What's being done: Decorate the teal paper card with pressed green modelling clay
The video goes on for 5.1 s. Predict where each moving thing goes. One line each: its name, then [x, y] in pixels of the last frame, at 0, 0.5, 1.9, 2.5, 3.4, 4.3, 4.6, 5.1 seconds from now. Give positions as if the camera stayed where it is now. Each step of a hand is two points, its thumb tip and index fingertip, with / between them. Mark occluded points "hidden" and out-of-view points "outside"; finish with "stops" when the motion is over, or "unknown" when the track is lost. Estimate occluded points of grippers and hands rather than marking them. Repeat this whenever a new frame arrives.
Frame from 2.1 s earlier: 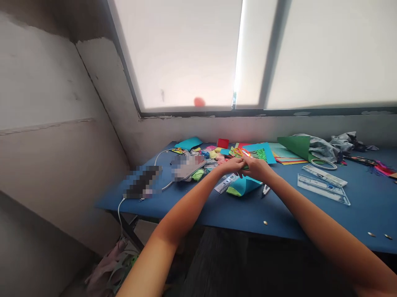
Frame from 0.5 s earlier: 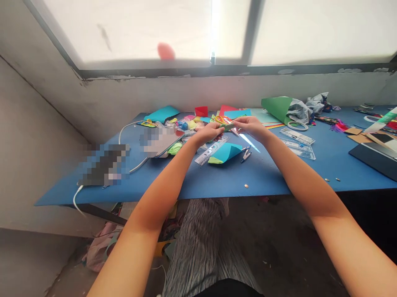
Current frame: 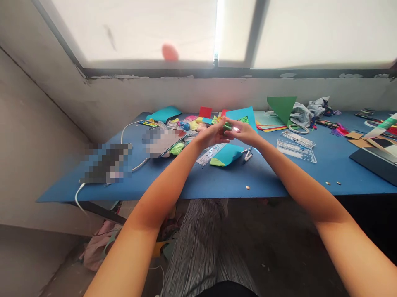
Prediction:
clear plastic stencil ruler: [210, 153] [210, 153] [210, 153] [210, 153] [210, 153] [214, 147] [217, 151] [224, 159]
white and blue drawing compass: [248, 155] [248, 155] [248, 155] [245, 155] [246, 138] stops
left hand: [229, 119]/[233, 130] [236, 130]/[230, 135] [252, 170]/[238, 153] [234, 169]/[236, 166] [234, 184]/[239, 172] [213, 155]/[201, 161] [216, 146]/[211, 155] [228, 165]/[229, 164]
right hand: [223, 132]/[221, 121] [221, 139]/[218, 128] [237, 121]/[254, 135] [243, 146]/[246, 149] [233, 143]/[246, 155] [228, 158]/[240, 166] stops

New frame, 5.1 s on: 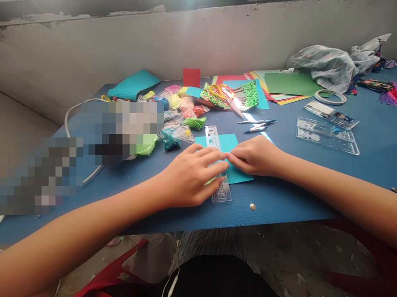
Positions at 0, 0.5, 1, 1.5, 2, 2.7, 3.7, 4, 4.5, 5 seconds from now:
large green clay lump: hidden [237, 136] [223, 171] [223, 173] [219, 162] [245, 146] [213, 169] [221, 157] [217, 162] [204, 171]
teal card with lime clay corner: [225, 159] [225, 159] [225, 159] [225, 159] [225, 159] [225, 159] [218, 158] [216, 163] stops
clear plastic stencil ruler: [217, 163] [211, 164] [201, 156] stops
left hand: [222, 177]/[224, 169] [217, 179]/[221, 175] [233, 162]/[234, 168] [237, 170]/[228, 182] [241, 175]/[227, 181] [229, 209]/[238, 184] [228, 177]/[221, 182] [226, 160]/[216, 170] [236, 163]/[223, 178] [220, 170]/[211, 182]
right hand: [227, 156]/[244, 166] [235, 143]/[222, 132] [218, 193]/[202, 151] [216, 180]/[211, 164] [222, 169]/[203, 147] [228, 159]/[233, 147] [224, 183]/[215, 179] [245, 151]/[234, 152] [221, 175]/[216, 163] [354, 87]/[345, 115]

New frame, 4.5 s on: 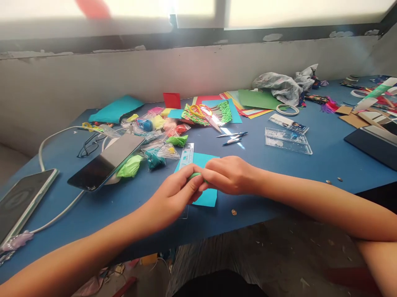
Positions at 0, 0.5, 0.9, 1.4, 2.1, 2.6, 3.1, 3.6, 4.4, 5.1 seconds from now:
large green clay lump: [196, 177] [186, 186] hidden hidden [192, 167] [203, 172] [212, 177] [217, 160] [206, 182] [203, 183]
teal card with lime clay corner: [200, 177] [200, 177] [200, 177] [200, 177] [200, 177] [199, 167] [195, 171] [196, 171] [189, 167] [189, 167]
clear plastic stencil ruler: [185, 169] [185, 169] [185, 169] [185, 169] [185, 169] [194, 169] [187, 167] [189, 169] [177, 163] [179, 166]
clear plastic geometry set pouch: [288, 140] [288, 140] [274, 135] [284, 137] stops
left hand: [209, 176]/[203, 190] [199, 183]/[193, 195] [192, 188]/[174, 203] [190, 228]/[175, 221] [198, 182]/[208, 163] [209, 202]/[209, 197] [200, 200]/[201, 187] [213, 187]/[211, 176] [190, 181]/[178, 193] [192, 196]/[197, 191]
right hand: [200, 188]/[196, 177] [291, 107]/[293, 126] [270, 132]/[267, 126] [211, 175]/[217, 151] [215, 189]/[205, 174] [214, 167]/[215, 178] [209, 182]/[207, 179] [212, 164]/[216, 163] [202, 190]/[206, 184] [208, 182]/[200, 180]

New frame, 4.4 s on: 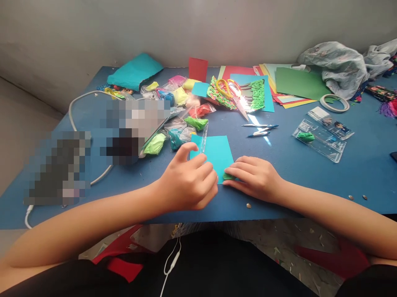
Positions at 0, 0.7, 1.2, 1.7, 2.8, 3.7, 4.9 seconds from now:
large green clay lump: [228, 176] [225, 175] [229, 171] [228, 174] [228, 175] [229, 175] [237, 176]
left hand: [217, 175]/[203, 182] [214, 186]/[217, 181] [217, 188]/[229, 179] [218, 190]/[229, 181] [220, 190]/[229, 180] [223, 195]/[229, 179] [245, 231]/[235, 174]
right hand: [225, 183]/[227, 177] [230, 175]/[222, 171] [231, 174]/[224, 173] [229, 175]/[223, 172] [231, 170]/[225, 173] [239, 177]/[237, 178] [240, 163]/[248, 174]

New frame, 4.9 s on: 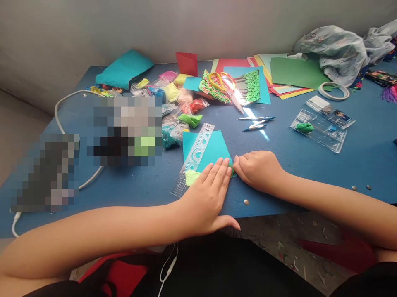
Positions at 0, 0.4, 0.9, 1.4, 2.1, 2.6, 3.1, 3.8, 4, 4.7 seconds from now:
large green clay lump: [233, 172] [231, 171] [229, 171] [231, 172] [230, 172] [229, 173] [224, 171] [228, 169] [227, 168] [225, 170]
left hand: [242, 229]/[230, 170] [251, 228]/[232, 168] [224, 178]/[230, 165] [224, 189]/[232, 173] [226, 190]/[235, 175] [222, 181]/[222, 168] [221, 190]/[217, 168] [224, 190]/[226, 169] [223, 190]/[222, 168] [222, 191]/[218, 168]
right hand: [235, 159]/[244, 170] [235, 160]/[243, 170] [226, 180]/[227, 163] [238, 171]/[233, 169] [243, 174]/[247, 177] [239, 170]/[242, 180] [231, 175]/[224, 168] [228, 179]/[228, 165] [230, 174]/[226, 162] [218, 166]/[221, 156]

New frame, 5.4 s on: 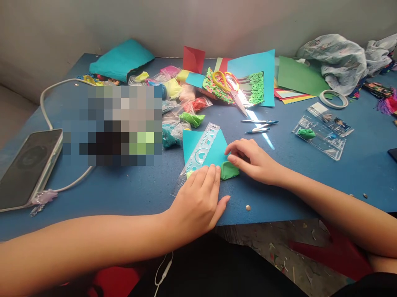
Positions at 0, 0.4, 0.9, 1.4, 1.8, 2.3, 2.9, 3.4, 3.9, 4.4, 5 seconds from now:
left hand: [228, 195]/[220, 170] [229, 193]/[223, 169] [239, 191]/[231, 164] [239, 195]/[232, 165] [236, 195]/[234, 166] [237, 195]/[233, 166] [236, 196]/[238, 171] [228, 176]/[229, 154] [228, 175]/[226, 156] [221, 171]/[217, 168] [221, 171]/[211, 174]
right hand: [227, 156]/[226, 158] [227, 157]/[224, 158] [234, 162]/[236, 172] [235, 156]/[242, 169] [237, 163]/[247, 174] [236, 167]/[246, 182] [240, 162]/[251, 172] [237, 159]/[231, 157] [232, 168]/[225, 158] [230, 171]/[225, 158] [226, 174]/[219, 160]

